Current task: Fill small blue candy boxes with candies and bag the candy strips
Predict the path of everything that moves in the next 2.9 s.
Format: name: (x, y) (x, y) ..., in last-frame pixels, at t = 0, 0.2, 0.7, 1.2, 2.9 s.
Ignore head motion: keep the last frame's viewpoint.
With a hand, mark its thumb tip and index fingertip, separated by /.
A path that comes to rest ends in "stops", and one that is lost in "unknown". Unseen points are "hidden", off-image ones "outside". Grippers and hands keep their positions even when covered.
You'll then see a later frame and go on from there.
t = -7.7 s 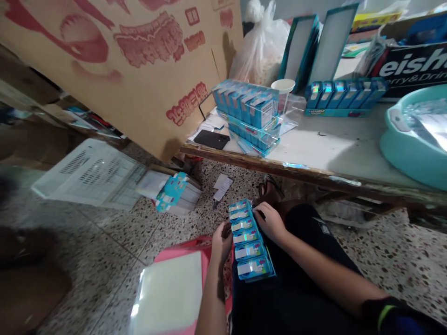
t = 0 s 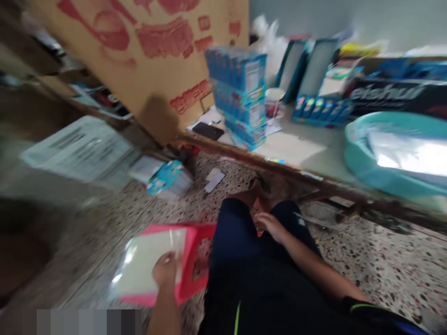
clear plastic sleeve bag: hidden (153, 266) (152, 268) (103, 275) (275, 202)
right hand: (256, 219)/(256, 219) (260, 223)/(258, 220) (259, 225)/(257, 223) (253, 227)/(251, 223) (256, 176)/(250, 169)

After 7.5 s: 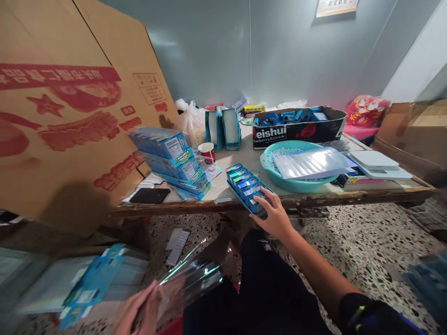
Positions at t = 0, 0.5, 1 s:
clear plastic sleeve bag: hidden (187, 284) (167, 291)
right hand: (253, 214)/(253, 199) (249, 203)/(256, 181) (276, 195)/(259, 205)

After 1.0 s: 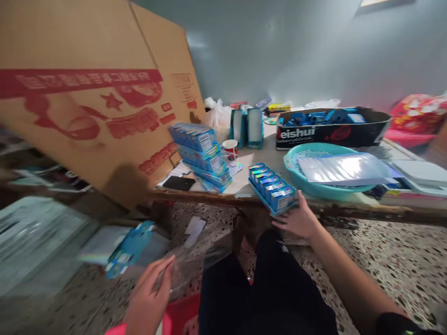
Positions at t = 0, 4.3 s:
blue tray of small candy boxes: (272, 189) (231, 298)
clear plastic sleeve bag: (192, 263) (186, 245)
left hand: (171, 269)/(176, 260) (206, 245)/(213, 245)

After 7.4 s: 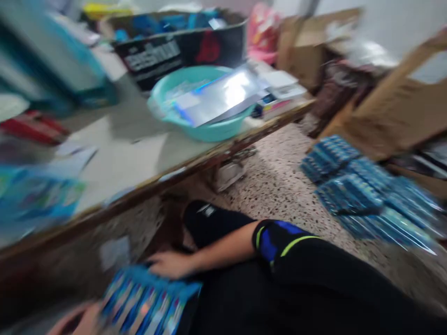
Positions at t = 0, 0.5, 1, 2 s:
blue tray of small candy boxes: (148, 303) (166, 303) (162, 310) outside
clear plastic sleeve bag: hidden (126, 285) (115, 286) (118, 304)
right hand: (149, 273)/(141, 273) (143, 274)/(133, 271) (131, 281)/(122, 276) (128, 299)/(120, 300)

